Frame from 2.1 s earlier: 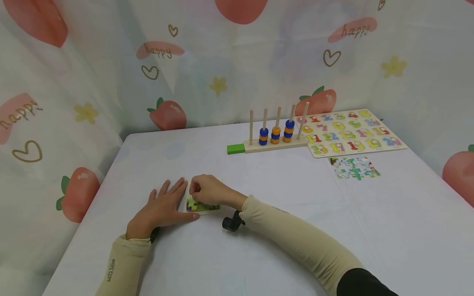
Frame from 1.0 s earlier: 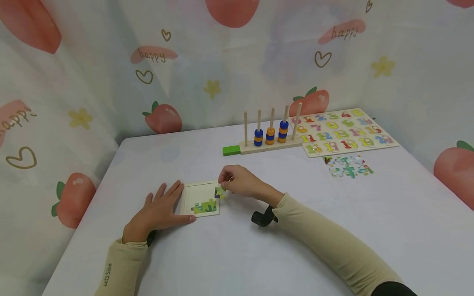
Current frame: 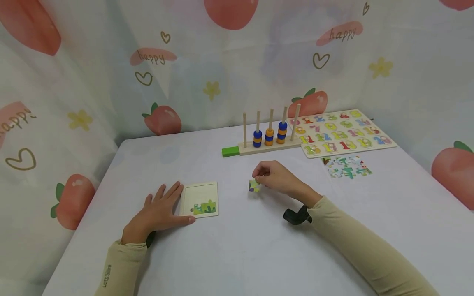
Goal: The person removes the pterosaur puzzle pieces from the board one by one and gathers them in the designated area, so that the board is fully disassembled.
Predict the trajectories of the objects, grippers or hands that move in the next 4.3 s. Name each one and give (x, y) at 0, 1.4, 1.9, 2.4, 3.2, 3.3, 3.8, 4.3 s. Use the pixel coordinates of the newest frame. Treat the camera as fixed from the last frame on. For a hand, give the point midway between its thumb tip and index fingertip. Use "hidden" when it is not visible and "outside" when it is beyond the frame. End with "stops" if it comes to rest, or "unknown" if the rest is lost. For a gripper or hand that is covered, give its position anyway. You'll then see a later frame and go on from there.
green puzzle piece with dark corner: (254, 187) (301, 179) (318, 178) (336, 179) (343, 184) stops
right hand: (263, 178) (308, 172) (326, 169) (342, 170) (345, 176) (346, 177) (335, 167) (310, 170)

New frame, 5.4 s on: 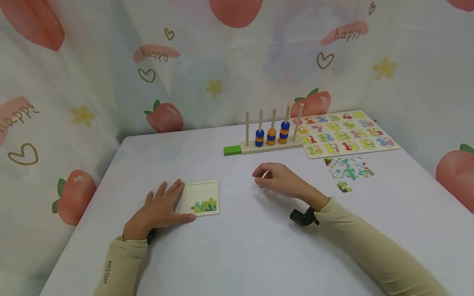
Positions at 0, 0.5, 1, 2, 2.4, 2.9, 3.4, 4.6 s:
light green and teal puzzle edge piece: (200, 207) (200, 207) (200, 207) (200, 207) (199, 206) (198, 207) (199, 211) (210, 200)
right hand: (263, 179) (236, 189) (220, 196) (213, 202) (213, 201) (212, 201) (211, 205) (223, 196)

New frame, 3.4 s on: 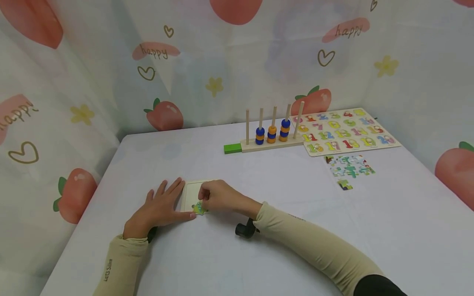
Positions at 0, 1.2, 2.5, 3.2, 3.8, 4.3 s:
light green and teal puzzle edge piece: (200, 209) (211, 198) (256, 190) (281, 183) (305, 177) (329, 177)
right hand: (211, 203) (224, 195) (267, 185) (292, 177) (316, 172) (339, 171)

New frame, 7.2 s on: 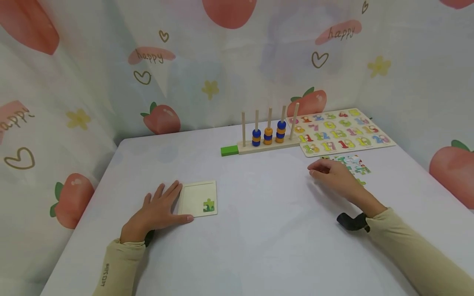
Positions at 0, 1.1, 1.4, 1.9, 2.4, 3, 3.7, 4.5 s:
right hand: (316, 170) (268, 182) (258, 185) (241, 190) (226, 198) (217, 205) stops

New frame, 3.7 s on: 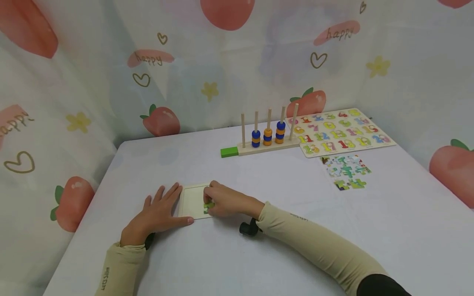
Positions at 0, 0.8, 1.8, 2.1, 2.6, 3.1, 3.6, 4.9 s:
green puzzle corner piece with leaf pattern: (209, 208) (209, 212) (216, 206) (223, 204) (234, 199) (248, 193) (262, 188) (301, 177)
right hand: (216, 208) (216, 206) (224, 198) (231, 196) (243, 191) (257, 185) (271, 181) (307, 170)

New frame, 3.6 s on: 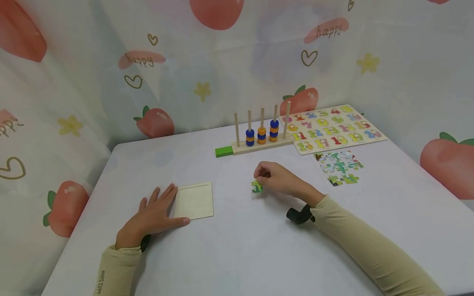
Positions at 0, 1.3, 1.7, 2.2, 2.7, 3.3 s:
green puzzle corner piece with leaf pattern: (257, 187) (295, 174) (310, 172) (331, 170) (354, 167) (368, 174)
right hand: (265, 179) (301, 167) (316, 164) (336, 162) (359, 160) (374, 165)

